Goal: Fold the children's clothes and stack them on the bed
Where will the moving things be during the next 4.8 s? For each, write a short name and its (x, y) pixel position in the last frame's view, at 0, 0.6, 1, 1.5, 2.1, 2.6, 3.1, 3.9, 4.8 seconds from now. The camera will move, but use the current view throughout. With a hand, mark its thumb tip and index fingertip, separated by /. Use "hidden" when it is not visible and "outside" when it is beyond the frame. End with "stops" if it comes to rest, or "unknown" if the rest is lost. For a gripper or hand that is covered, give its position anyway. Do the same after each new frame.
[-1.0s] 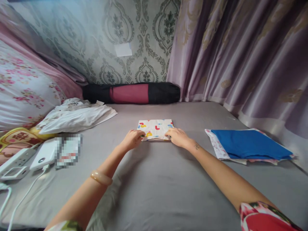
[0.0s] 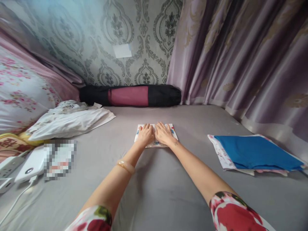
left hand: (153, 132)/(153, 128) (153, 130)/(153, 125) (153, 131)/(150, 126) (149, 131)/(146, 126) (146, 133)/(143, 129) (155, 138)/(152, 132) (147, 137)/(149, 132) (129, 133)/(132, 127) (143, 133)/(144, 128)
right hand: (156, 131)/(155, 126) (157, 130)/(157, 124) (158, 131)/(160, 125) (164, 130)/(166, 124) (165, 132)/(168, 126) (159, 134)/(161, 127) (153, 132)/(155, 125) (145, 131)/(148, 125) (147, 130)/(148, 124)

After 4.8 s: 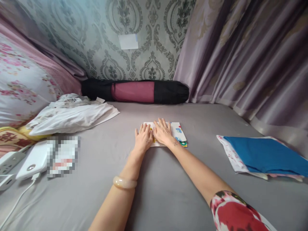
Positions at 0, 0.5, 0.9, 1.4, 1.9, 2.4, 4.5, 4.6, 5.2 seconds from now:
white cloth with colorful letter print: (164, 134) (163, 134) (162, 134) (161, 134) (162, 134) (162, 135) (272, 151) (275, 153) (263, 153)
left hand: (150, 132)/(150, 125) (153, 133)/(152, 128) (156, 136)/(154, 129) (164, 140)/(160, 132) (145, 131)/(141, 131) (146, 133)/(143, 132) (250, 145)/(239, 142) (251, 146)/(241, 144) (242, 148)/(236, 149)
right hand: (154, 128)/(154, 121) (161, 128)/(160, 122) (164, 129)/(166, 123) (168, 135)/(170, 127) (182, 129)/(180, 131) (178, 132)/(179, 133) (299, 145)/(307, 146) (300, 147)/(307, 149) (290, 149)/(291, 152)

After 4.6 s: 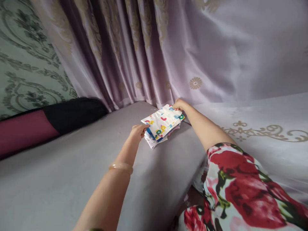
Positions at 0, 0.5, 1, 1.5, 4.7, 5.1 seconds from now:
left hand: (151, 125)/(144, 128) (150, 129)/(147, 132) (150, 125)/(148, 125) (164, 131)/(157, 125) (72, 169)/(71, 161) outside
right hand: (171, 111)/(173, 110) (172, 114)/(172, 115) (170, 111)/(169, 111) (164, 118)/(162, 115) (125, 152)/(122, 143) (101, 185)/(99, 173)

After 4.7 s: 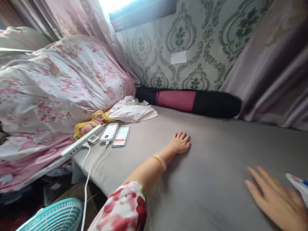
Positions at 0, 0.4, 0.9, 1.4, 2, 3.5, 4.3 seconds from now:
white long-sleeved child's shirt: (135, 113) (135, 113) (135, 113) (137, 113) (146, 110) (215, 151) (210, 158)
left hand: (191, 143)/(190, 136) (150, 121)/(153, 121) (120, 122)/(122, 120) (124, 111)/(125, 108) (146, 99)/(147, 98) (225, 134)/(223, 131) (216, 134)/(210, 134)
right hand: (250, 184)/(244, 167) (205, 179)/(203, 165) (205, 179)/(203, 165) (204, 178)/(202, 165) (204, 178)/(202, 165) (249, 142)/(233, 138) (222, 141)/(218, 139)

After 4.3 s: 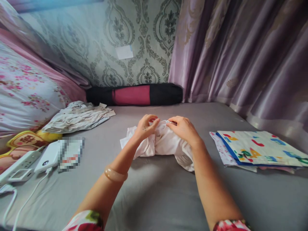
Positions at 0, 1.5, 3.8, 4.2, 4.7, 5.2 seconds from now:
white long-sleeved child's shirt: (163, 141) (146, 124) (160, 110) (158, 105) (159, 106) (147, 116)
left hand: (160, 120)/(158, 121) (100, 97)/(100, 92) (145, 77)/(143, 81) (139, 80)/(138, 85) (134, 81)/(136, 82) (100, 69)/(106, 73)
right hand: (167, 123)/(166, 123) (170, 112)/(168, 106) (170, 82)/(173, 84) (171, 78)/(174, 80) (175, 79)/(179, 81) (181, 74)/(183, 81)

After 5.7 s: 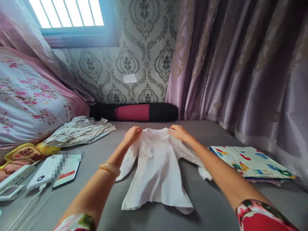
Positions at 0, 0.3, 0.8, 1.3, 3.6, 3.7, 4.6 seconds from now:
white long-sleeved child's shirt: (157, 167) (158, 171) (156, 167) (154, 158) (153, 152) stops
left hand: (141, 131)/(142, 133) (145, 140)/(147, 139) (142, 136)/(143, 136) (145, 130)/(142, 130) (132, 159)/(131, 162) stops
right hand: (169, 131)/(169, 131) (168, 140)/(168, 140) (165, 136)/(166, 137) (164, 130)/(164, 130) unknown

